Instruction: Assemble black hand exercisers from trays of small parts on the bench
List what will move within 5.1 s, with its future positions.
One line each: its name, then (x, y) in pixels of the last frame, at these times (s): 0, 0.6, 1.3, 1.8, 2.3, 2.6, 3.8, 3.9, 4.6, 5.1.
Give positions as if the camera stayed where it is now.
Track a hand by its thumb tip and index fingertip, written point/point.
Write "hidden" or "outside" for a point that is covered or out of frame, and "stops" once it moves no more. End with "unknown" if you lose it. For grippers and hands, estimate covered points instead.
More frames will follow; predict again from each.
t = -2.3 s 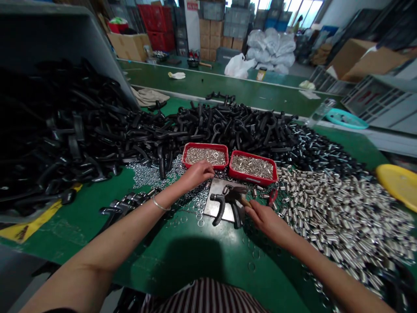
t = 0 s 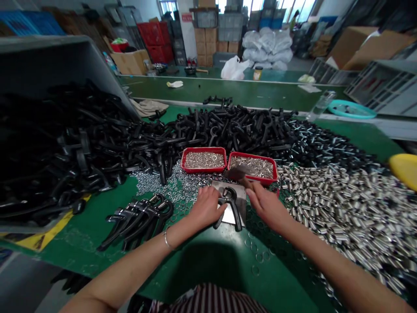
wooden-handled hammer: (259, 197) (256, 214) (273, 229) (294, 250) hidden hidden hidden hidden hidden hidden
black hand exerciser: (229, 207) (230, 205) (191, 216) (146, 228) (121, 235) (107, 243) (101, 224) (104, 225) (111, 214) (123, 218)
bunch of black hand exercisers: (138, 219) (138, 219) (138, 219) (133, 219) (119, 233) (110, 238) (122, 238) (126, 240) (132, 226) (135, 233)
left hand: (226, 204)/(220, 197) (223, 209)/(216, 205) (181, 222)/(179, 221) (142, 230)/(135, 222) (103, 245)/(101, 244) (84, 259)/(112, 240) (122, 265)/(135, 234) (134, 263)/(145, 238) (136, 252)/(132, 223) (142, 250)/(150, 239)
right hand: (248, 192)/(248, 195) (245, 208)/(248, 211) unknown

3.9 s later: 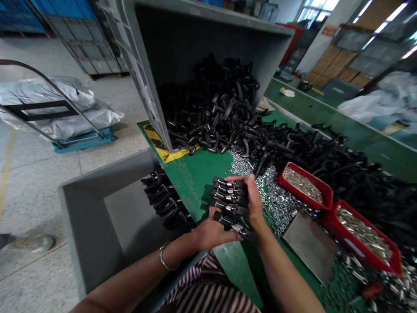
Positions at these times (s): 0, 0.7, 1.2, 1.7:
bunch of black hand exercisers: (231, 207) (232, 197) (229, 203) (222, 203)
left hand: (240, 233)/(240, 216) (234, 222)/(231, 194) (231, 222)/(236, 217) (233, 222)/(232, 208)
right hand: (251, 177)/(230, 180) (255, 176)/(236, 174) (254, 189)/(237, 184) (243, 197)/(239, 186)

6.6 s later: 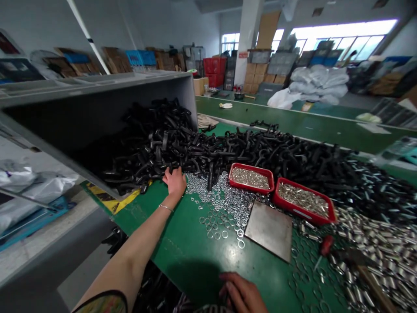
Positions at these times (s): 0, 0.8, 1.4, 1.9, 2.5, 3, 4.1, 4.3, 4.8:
black exerciser handle with spring socket: hidden hidden hidden hidden hidden hidden (282, 227) (271, 225) (270, 228)
silver coil spring: hidden hidden hidden (294, 226) (284, 223) (285, 221) (301, 218) (307, 217) (285, 219)
left hand: (185, 177)/(182, 168) (215, 204)/(216, 204) (219, 200)/(217, 200) (285, 223)/(281, 220) (283, 223)/(280, 222) (259, 218)/(261, 212) (294, 235)/(291, 223) (279, 219)/(273, 210) (282, 223)/(272, 212)

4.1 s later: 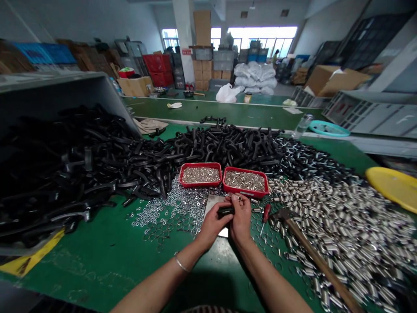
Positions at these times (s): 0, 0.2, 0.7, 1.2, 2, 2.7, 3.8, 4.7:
black exerciser handle with spring socket: (225, 213) (215, 215) (214, 218) (207, 222) (219, 217) (221, 219) (222, 225) (215, 219)
silver coil spring: (238, 199) (241, 197) (224, 205) (206, 199) (214, 199) (215, 198) (218, 202) (211, 198)
black adjusting screw knob: hidden hidden hidden hidden hidden hidden (293, 166) (227, 213)
left hand: (234, 216)/(232, 206) (219, 207)/(216, 200) (220, 210)/(216, 202) (213, 204)/(214, 209) (219, 200)/(219, 201) (222, 199)/(222, 203) (223, 204)/(224, 209) (218, 200)/(219, 204)
right hand: (236, 196)/(239, 195) (235, 196)/(237, 194) (225, 205)/(226, 202) (243, 219)/(243, 220) (225, 206)/(223, 210) (256, 196)/(251, 191) (296, 170)/(295, 168) (225, 219)/(226, 214)

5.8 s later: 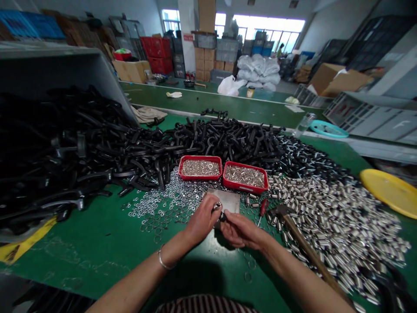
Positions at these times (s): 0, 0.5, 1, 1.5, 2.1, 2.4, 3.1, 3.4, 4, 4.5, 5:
wooden-handled hammer: (310, 254) (310, 254) (314, 248) (311, 243) (278, 233) (275, 226) (273, 235) stops
black exerciser handle with spring socket: (218, 217) (222, 216) (219, 207) (219, 207) (219, 210) (221, 210) (231, 215) (220, 218) (224, 226) (224, 235) (225, 233)
black hooked exerciser handle: hidden hidden hidden hidden hidden hidden hidden hidden (215, 139) (209, 218) (216, 211)
silver coil spring: (217, 206) (223, 202) (234, 204) (234, 204) (233, 204) (232, 205) (236, 205) (237, 206) (235, 206) (232, 206) (231, 207)
left hand: (221, 205)/(221, 206) (227, 205)/(226, 204) (237, 176)/(237, 179) (237, 178)/(237, 180) (227, 199)/(225, 202) (230, 217)/(230, 194) (235, 221)/(229, 196) (211, 159)/(211, 153) (218, 148)/(217, 139) (219, 203)/(223, 212) (225, 207)/(226, 210)
right hand: (225, 211)/(222, 226) (224, 219)/(228, 227) (288, 222)/(284, 221) (291, 222)/(295, 227) (262, 220)/(261, 216) (259, 217)/(256, 208) (238, 206)/(228, 211) (232, 206)/(225, 210) (231, 206)/(229, 211) (228, 210)/(232, 217) (229, 209)/(233, 219)

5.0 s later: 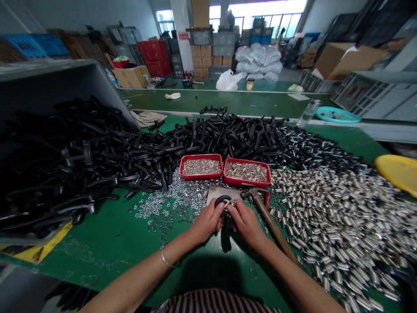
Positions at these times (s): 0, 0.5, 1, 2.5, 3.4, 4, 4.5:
wooden-handled hammer: (278, 235) (278, 235) (278, 235) (278, 235) (276, 234) (282, 226) (328, 235)
black exerciser handle with spring socket: (226, 230) (223, 234) (223, 222) (222, 223) (224, 225) (225, 223) (212, 206)
silver coil spring: (231, 203) (229, 204) (228, 204) hidden hidden hidden (222, 196)
black adjusting screw knob: hidden hidden (236, 216) (236, 217) (236, 219) (235, 224) (209, 196)
left hand: (224, 204)/(227, 207) (229, 219)/(221, 206) (228, 178)/(224, 179) (223, 202)/(220, 205) (230, 218)/(226, 210) (224, 221)/(227, 205) (213, 211)/(211, 202)
right hand: (229, 206)/(234, 215) (226, 209)/(223, 211) (246, 171)/(247, 172) (233, 194)/(235, 196) (259, 207)/(264, 206) (260, 209)/(261, 208) (270, 200)/(276, 204)

